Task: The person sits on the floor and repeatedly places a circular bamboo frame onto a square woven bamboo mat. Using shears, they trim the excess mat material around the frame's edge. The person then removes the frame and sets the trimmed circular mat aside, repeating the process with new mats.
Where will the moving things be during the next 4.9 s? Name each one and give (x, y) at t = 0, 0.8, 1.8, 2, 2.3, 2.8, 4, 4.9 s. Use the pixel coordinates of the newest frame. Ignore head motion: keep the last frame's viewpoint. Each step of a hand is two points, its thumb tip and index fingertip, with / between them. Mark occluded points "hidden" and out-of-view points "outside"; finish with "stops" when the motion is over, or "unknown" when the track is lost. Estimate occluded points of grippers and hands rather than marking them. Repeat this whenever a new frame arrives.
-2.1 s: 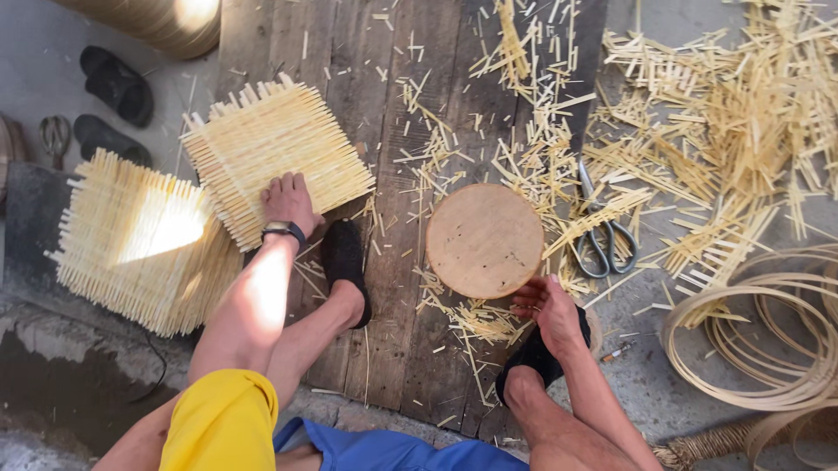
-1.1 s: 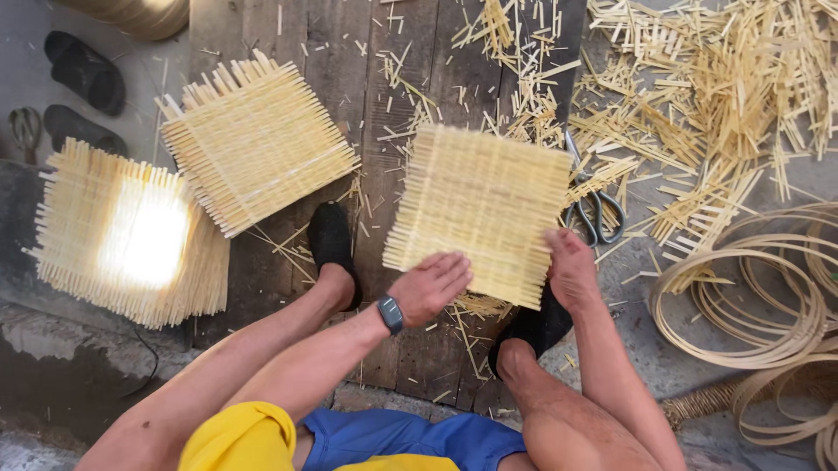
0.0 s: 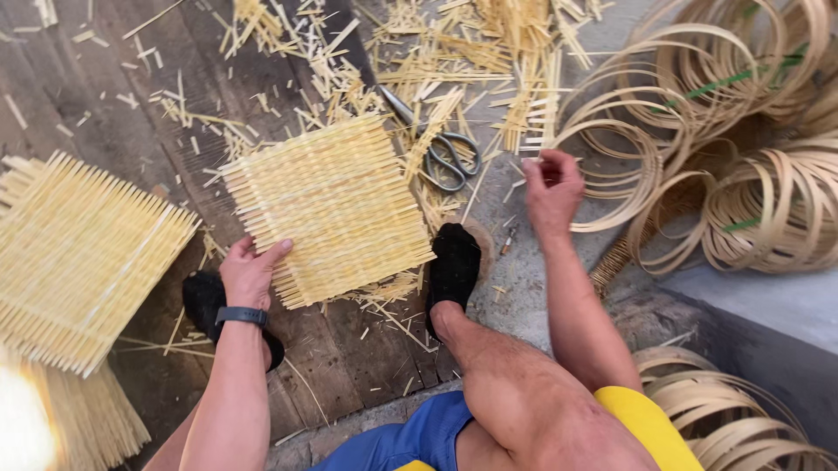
circular bamboo hoop: hidden (609, 166) (589, 127) (446, 164) (334, 138) (330, 199) (324, 187) (351, 192)
left hand: (287, 243)/(260, 233) (222, 244)/(183, 245) (319, 192)/(312, 172) (319, 159)/(354, 154) (374, 206)/(378, 199) (222, 186)/(251, 203) (258, 210)/(253, 208) (299, 216)/(289, 213)
right hand: (518, 171)/(531, 163) (579, 214)/(585, 212) (750, 82)/(690, 155) (566, 58)/(539, 133) (419, 92)/(394, 117) (394, 112)/(386, 150) (390, 157)/(391, 146) (399, 165)/(408, 156)

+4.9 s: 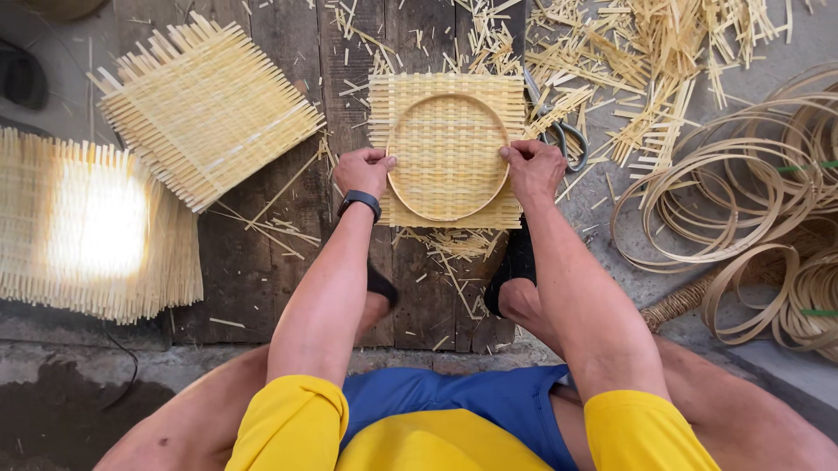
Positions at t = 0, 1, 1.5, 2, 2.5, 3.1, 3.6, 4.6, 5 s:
woven bamboo mat: (446, 152) (446, 152) (459, 125) (458, 127) (457, 137) (455, 145) (450, 163) (460, 155) (463, 156)
circular bamboo hoop: (448, 157) (445, 165) (460, 145) (460, 143) (458, 150) (452, 160) (450, 174) (451, 158) (453, 165)
left hand: (391, 159)/(382, 152) (384, 170)/(378, 164) (453, 89)/(452, 77) (451, 84)/(449, 86) (455, 80)/(450, 89) (445, 93)/(424, 86) (399, 139)/(399, 149) (434, 198)/(445, 188) (461, 209)/(455, 129)
right hand: (505, 150)/(516, 145) (503, 159)/(509, 155) (436, 202)/(416, 153) (413, 206)/(417, 152) (467, 93)/(479, 84) (453, 65)/(450, 85) (406, 111)/(437, 120) (552, 177)/(560, 168) (555, 175)/(575, 150)

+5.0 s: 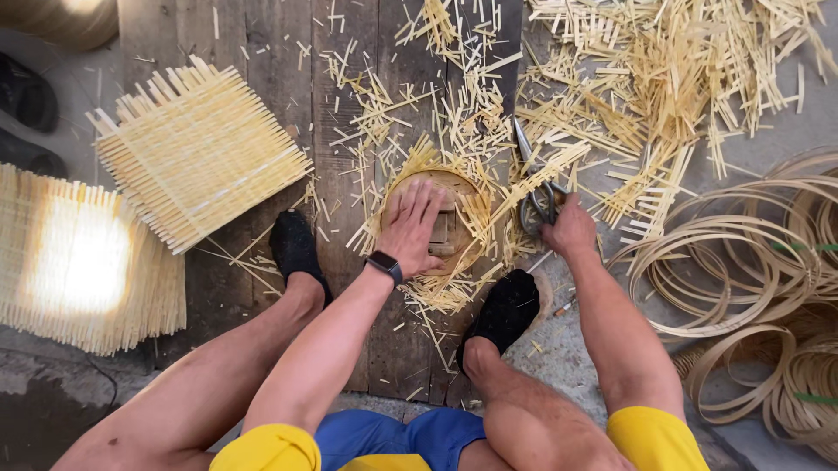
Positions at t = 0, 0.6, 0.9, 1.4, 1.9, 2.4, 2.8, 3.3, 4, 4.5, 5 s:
woven bamboo mat: (435, 222) (442, 223) (399, 189) (445, 220) (445, 220) (447, 219) (442, 210) (452, 217) (453, 220) (448, 213) (454, 220)
circular bamboo hoop: (435, 222) (442, 223) (399, 189) (445, 220) (445, 220) (447, 219) (442, 210) (452, 217) (452, 220) (447, 213) (454, 220)
round wooden mold with block base: (433, 222) (441, 221) (400, 189) (445, 220) (447, 219) (448, 218) (443, 211) (453, 216) (452, 220) (447, 215) (454, 223)
large metal shears: (534, 183) (593, 267) (690, 156) (567, 255) (555, 244) (551, 257) (521, 226) (521, 207) (531, 207) (525, 201) (517, 198)
left hand: (441, 264)/(437, 190) (457, 255)/(451, 192) (432, 210)/(388, 151) (470, 240)/(458, 179) (472, 234)/(449, 176) (470, 236)/(442, 170) (471, 230)/(440, 169) (472, 240)/(453, 174) (450, 258)/(476, 192) (452, 236)/(449, 178) (439, 244)/(476, 194)
right hand: (547, 230)/(570, 207) (606, 286)/(615, 276) (648, 181)/(655, 187) (548, 268)/(567, 278) (520, 263)/(524, 270) (530, 274)/(549, 280) (522, 255)/(552, 248) (538, 230)/(557, 225) (541, 228)/(562, 221) (533, 228)/(555, 214) (534, 217)/(552, 211)

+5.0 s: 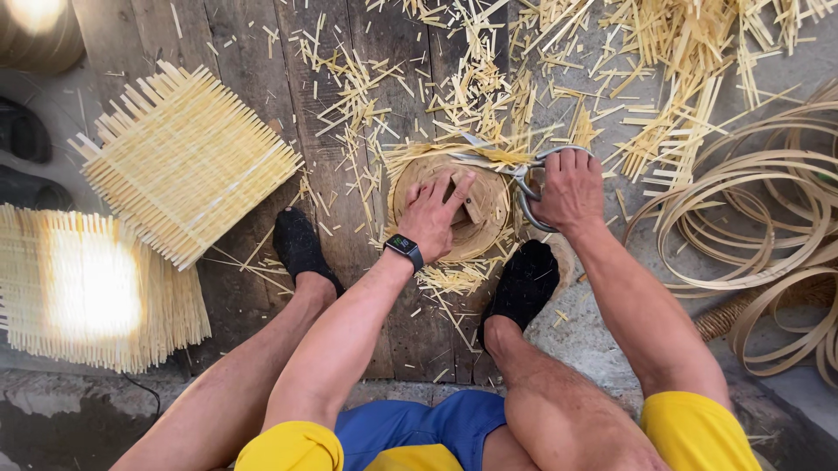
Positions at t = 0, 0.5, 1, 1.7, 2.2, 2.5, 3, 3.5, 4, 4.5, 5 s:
large metal shears: (516, 170) (520, 167) (521, 167) (538, 176) (538, 172) (533, 170) (540, 174) (533, 176) (624, 146) (595, 152) (595, 152)
left hand: (440, 230)/(471, 172) (482, 227)/(465, 176) (465, 241)/(478, 191) (481, 227)/(437, 168) (466, 238)/(458, 167) (455, 246)/(469, 176) (472, 240)/(460, 170) (473, 238)/(471, 179) (469, 215)/(460, 157) (480, 178)/(473, 149) (490, 174)/(483, 153)
right hand: (541, 184)/(562, 175) (541, 189)/(560, 171) (547, 181)/(563, 172) (558, 190)/(574, 176) (560, 184)/(579, 175) (561, 183)/(572, 173) (559, 184)/(577, 179) (556, 190)/(566, 184) (585, 164)/(600, 182) (536, 185)/(538, 170) (508, 200)/(513, 199)

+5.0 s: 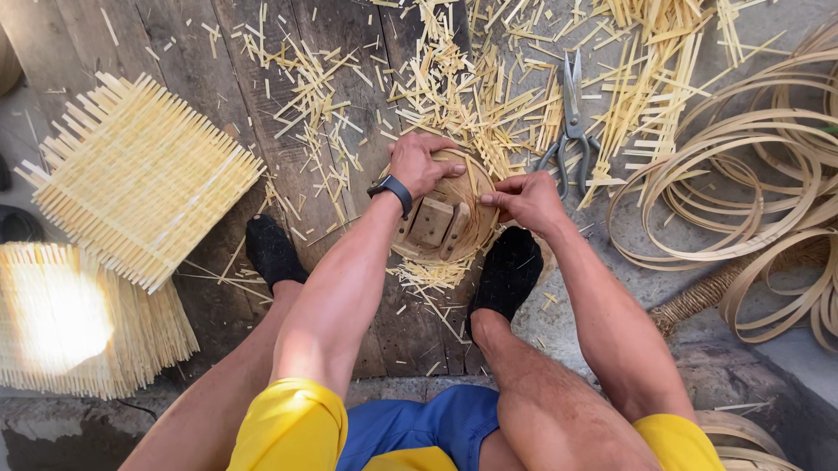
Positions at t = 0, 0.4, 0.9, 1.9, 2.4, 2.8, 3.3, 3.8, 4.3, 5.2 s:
woven bamboo mat: (437, 207) (430, 211) (435, 213) (423, 216) (417, 206) (431, 198) (381, 195) (318, 81) hidden hidden
circular bamboo hoop: (437, 207) (430, 211) (435, 213) (423, 216) (417, 206) (431, 198) (381, 195) (318, 81) hidden hidden
round wooden mold with block base: (436, 212) (430, 215) (434, 215) (423, 216) (436, 216) (446, 219) (470, 233) (524, 218) (453, 204) (408, 195)
woven bamboo mat: (148, 183) (148, 183) (148, 183) (148, 183) (148, 183) (148, 183) (148, 183) (148, 183) (148, 183) (126, 205)
left hand: (461, 170)/(452, 147) (399, 148)/(392, 142) (385, 190)/(376, 185) (404, 261)/(411, 254) (393, 267)/(376, 231) (402, 235)/(399, 202) (315, 200)/(334, 195) (295, 162)/(297, 161) (398, 205)/(397, 198) (159, 222)/(156, 215)
right hand: (484, 196)/(489, 193) (479, 211)/(491, 198) (479, 214)/(485, 206) (467, 237)/(467, 223) (473, 225)/(449, 211) (462, 226)/(441, 214) (513, 247)/(473, 221) (571, 238)/(531, 206) (511, 206)/(467, 198) (504, 233)/(489, 233)

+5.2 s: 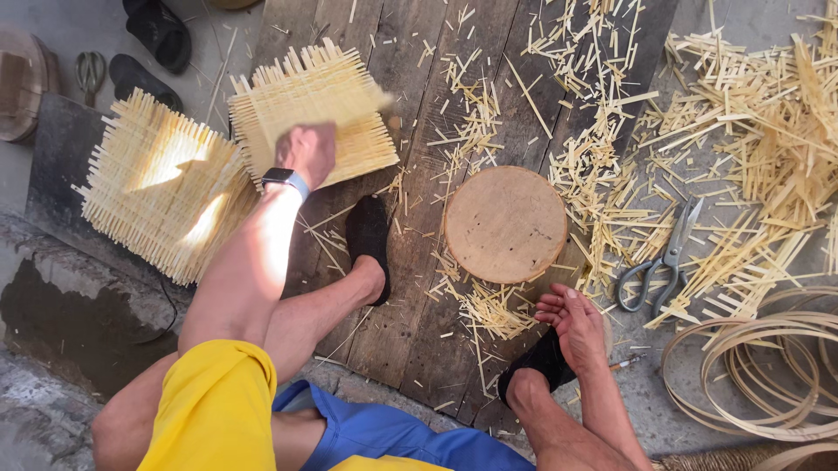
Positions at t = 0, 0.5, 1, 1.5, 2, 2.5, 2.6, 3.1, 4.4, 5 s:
woven bamboo mat: (314, 107) (519, 230) (510, 224) (508, 212) (526, 211) stops
circular bamboo hoop: hidden hidden hidden hidden (821, 392) (832, 327) (812, 306) (578, 214) (524, 211) (521, 211)
left hand: (327, 134)/(326, 128) (482, 296)/(505, 279) (450, 212)/(443, 203) (450, 208)/(447, 196) (428, 177)/(405, 160) (502, 190)/(497, 169) (572, 274)/(583, 236) (477, 160)/(483, 181) (466, 199)/(462, 189) (465, 201)/(458, 192)
right hand: (571, 293)/(554, 288) (581, 266)/(570, 256) (555, 252)/(563, 249) (649, 289)/(664, 289) (734, 372)/(746, 373) (734, 385)/(749, 373) (729, 372)/(733, 356) (756, 202)/(694, 216) (578, 227)/(590, 218) (577, 223)/(588, 220)

